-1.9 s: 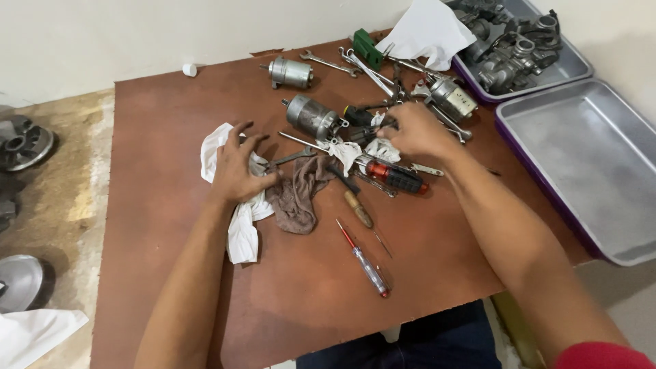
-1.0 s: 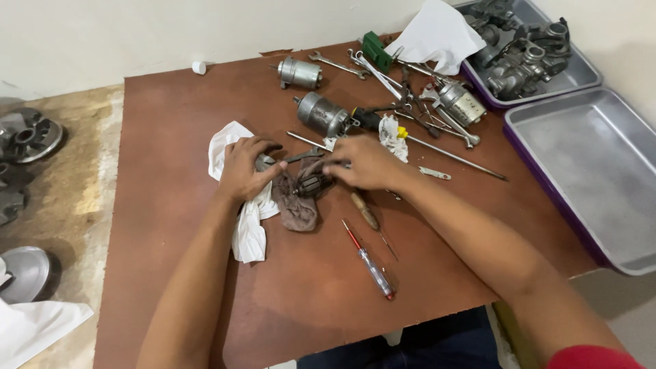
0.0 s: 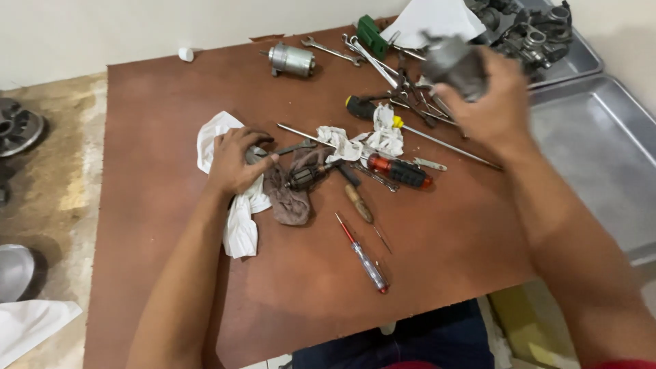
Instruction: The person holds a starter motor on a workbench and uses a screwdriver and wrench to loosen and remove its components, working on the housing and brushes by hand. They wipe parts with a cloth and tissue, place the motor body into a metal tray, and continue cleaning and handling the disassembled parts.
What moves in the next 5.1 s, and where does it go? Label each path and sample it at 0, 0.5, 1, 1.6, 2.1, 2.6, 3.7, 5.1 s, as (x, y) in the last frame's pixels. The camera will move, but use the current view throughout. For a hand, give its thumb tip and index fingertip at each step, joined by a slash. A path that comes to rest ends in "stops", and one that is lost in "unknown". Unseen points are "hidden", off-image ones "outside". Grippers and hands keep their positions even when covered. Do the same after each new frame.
large dark grey starter motor: (456, 68) (541, 101) (542, 109) (536, 109) (539, 126) stops
black sandpaper strip: (348, 173) (348, 173) (348, 173) (348, 173) (347, 169) (343, 175) (330, 179) (334, 180)
long white tissue: (240, 203) (240, 203) (240, 203) (240, 203) (240, 203) (240, 203) (257, 220) (273, 234)
left hand: (277, 161)/(269, 142) (278, 162)/(270, 144) (278, 164)/(272, 146) (277, 166)/(271, 148) (284, 168)/(278, 149) (295, 174)/(293, 153) (313, 189)/(301, 171) (319, 188)/(293, 174)
right hand: (440, 91)/(467, 49) (526, 118)/(560, 107) (528, 124)/(565, 127) (526, 110)/(559, 103) (343, 176)/(350, 165) (338, 183)/(350, 175) (325, 180)/(320, 167) (321, 175)/(315, 167)

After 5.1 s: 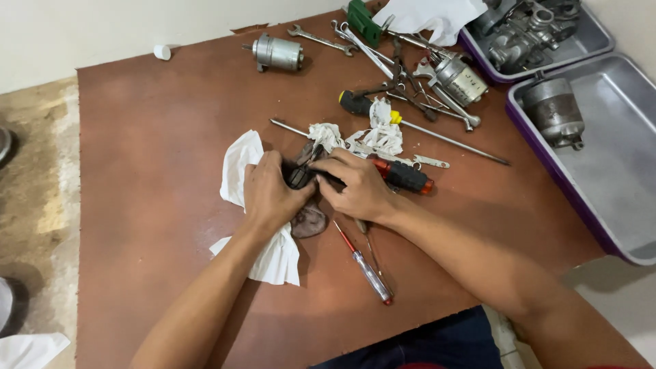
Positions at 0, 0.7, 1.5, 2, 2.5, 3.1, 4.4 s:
black sandpaper strip: (332, 180) (325, 190) (331, 186) (327, 186) (327, 186) (323, 200) (323, 198)
left hand: (315, 186)/(285, 173) (315, 210)/(294, 167) (317, 198)/(289, 176) (316, 197)/(289, 174) (317, 198)/(290, 177) (311, 191)/(289, 176) (313, 193)/(291, 177)
right hand: (318, 175)/(311, 167) (312, 184)/(310, 182) (315, 180)/(313, 177) (312, 183)/(311, 181) (314, 177)/(312, 175) (309, 189)/(305, 185) (311, 192)/(308, 188)

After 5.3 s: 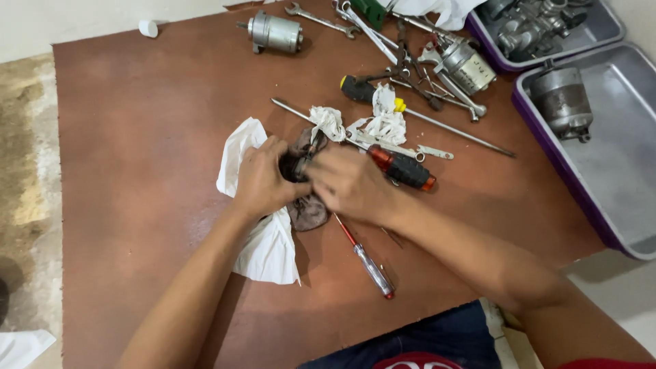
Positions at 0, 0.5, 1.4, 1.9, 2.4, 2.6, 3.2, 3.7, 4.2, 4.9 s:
black sandpaper strip: (324, 184) (325, 181) (326, 181) (333, 175) (329, 177) (329, 172) hidden hidden hidden (330, 186)
right hand: (310, 172)/(308, 170) (313, 172)/(311, 169) (313, 172)/(311, 170) (317, 171)/(313, 162) (316, 170)/(307, 161) (313, 166)/(306, 161) (316, 167)/(311, 166) (317, 169)/(311, 167) (312, 172)/(308, 171) (324, 178)/(311, 161)

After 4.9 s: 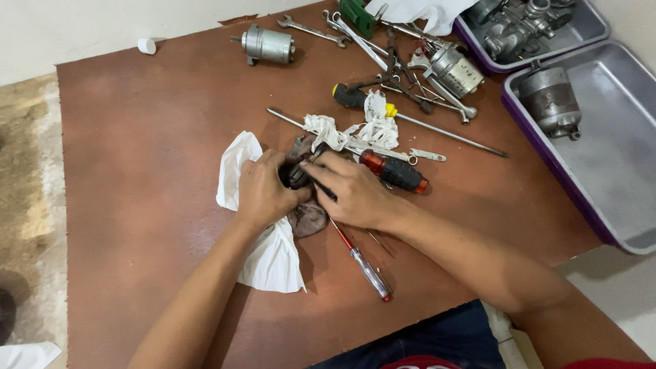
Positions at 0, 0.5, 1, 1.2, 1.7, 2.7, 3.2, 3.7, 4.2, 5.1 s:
dark ribbed motor armature: (298, 175) (298, 169) (296, 167) (292, 170) (299, 178) (308, 180) (310, 179) (323, 184) (315, 186) (298, 188)
dirty brown cloth: (308, 217) (308, 217) (308, 217) (308, 217) (308, 217) (308, 217) (308, 217) (304, 201) (305, 219) (305, 219)
left hand: (309, 192)/(288, 175) (300, 175)/(287, 172) (298, 174)/(285, 172) (305, 173)/(285, 172) (319, 206)/(294, 167) (311, 209)/(301, 167) (315, 210)/(290, 182) (317, 217)/(310, 153) (320, 222)/(308, 154) (310, 227)/(290, 171)
right hand: (317, 181)/(304, 166) (316, 187)/(300, 173) (313, 192)/(295, 173) (319, 188)/(300, 166) (322, 184)/(305, 161) (330, 178)/(313, 160) (333, 175)/(317, 155) (334, 173)/(322, 153) (332, 176)/(319, 159) (324, 184)/(307, 164)

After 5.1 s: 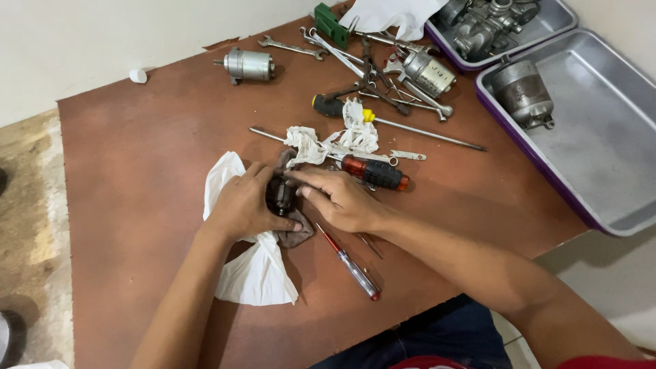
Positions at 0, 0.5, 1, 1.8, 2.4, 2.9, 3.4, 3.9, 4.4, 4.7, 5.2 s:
left hand: (299, 232)/(277, 180) (287, 237)/(282, 182) (291, 213)/(281, 174) (303, 201)/(279, 175) (305, 202)/(279, 184) (289, 189)/(273, 184) (285, 186)/(274, 185) (302, 202)/(273, 185) (298, 199)/(273, 185) stops
right hand: (304, 189)/(287, 172) (304, 189)/(283, 172) (306, 187)/(290, 170) (303, 199)/(288, 173) (304, 202)/(283, 171) (298, 208)/(280, 178) (295, 210)/(278, 178) (325, 191)/(295, 157) (308, 207)/(282, 180) (305, 199)/(286, 172) (301, 196)/(283, 168)

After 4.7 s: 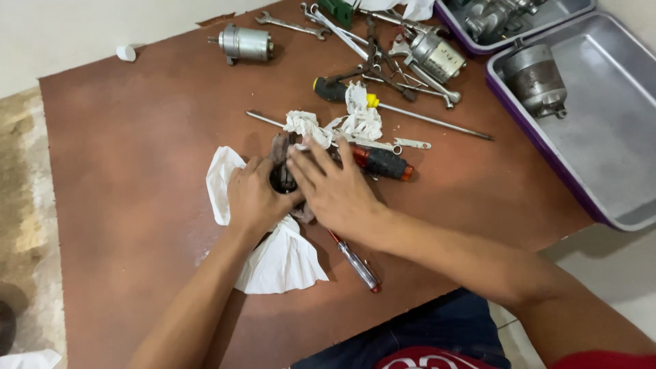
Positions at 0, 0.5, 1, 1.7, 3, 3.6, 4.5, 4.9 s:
dark ribbed motor armature: (285, 177) (285, 179) (286, 177) (286, 178) (286, 177) (285, 181) (299, 182) (304, 179)
left hand: (302, 191)/(276, 175) (299, 190)/(277, 175) (302, 189)/(277, 176) (301, 189)/(278, 179) (290, 183)/(276, 179) (294, 177)/(279, 180) (314, 201)/(290, 169) (321, 196)/(295, 163)
right hand: (309, 189)/(290, 161) (306, 187)/(287, 157) (315, 179)/(289, 147) (298, 182)/(291, 169) (295, 187)/(288, 182) (305, 190)/(285, 170) (328, 185)/(297, 153) (339, 196)/(311, 163)

